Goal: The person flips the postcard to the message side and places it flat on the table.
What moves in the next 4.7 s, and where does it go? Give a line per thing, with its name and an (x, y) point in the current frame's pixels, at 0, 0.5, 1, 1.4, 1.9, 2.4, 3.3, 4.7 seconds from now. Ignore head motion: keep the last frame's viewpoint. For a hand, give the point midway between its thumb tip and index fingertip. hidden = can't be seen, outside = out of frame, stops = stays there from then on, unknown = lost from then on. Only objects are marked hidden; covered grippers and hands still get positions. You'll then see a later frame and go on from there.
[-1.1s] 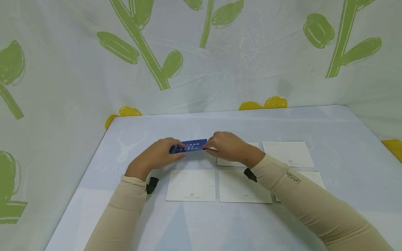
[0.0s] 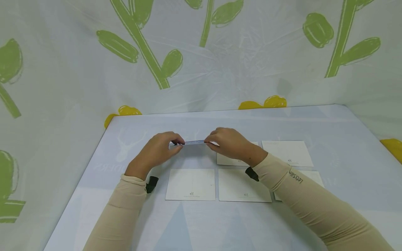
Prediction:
left hand: (181, 147) (181, 146) (182, 146) (182, 145) (182, 143) (180, 141) (179, 137) (180, 142)
right hand: (205, 146) (206, 144) (206, 143) (206, 143) stops

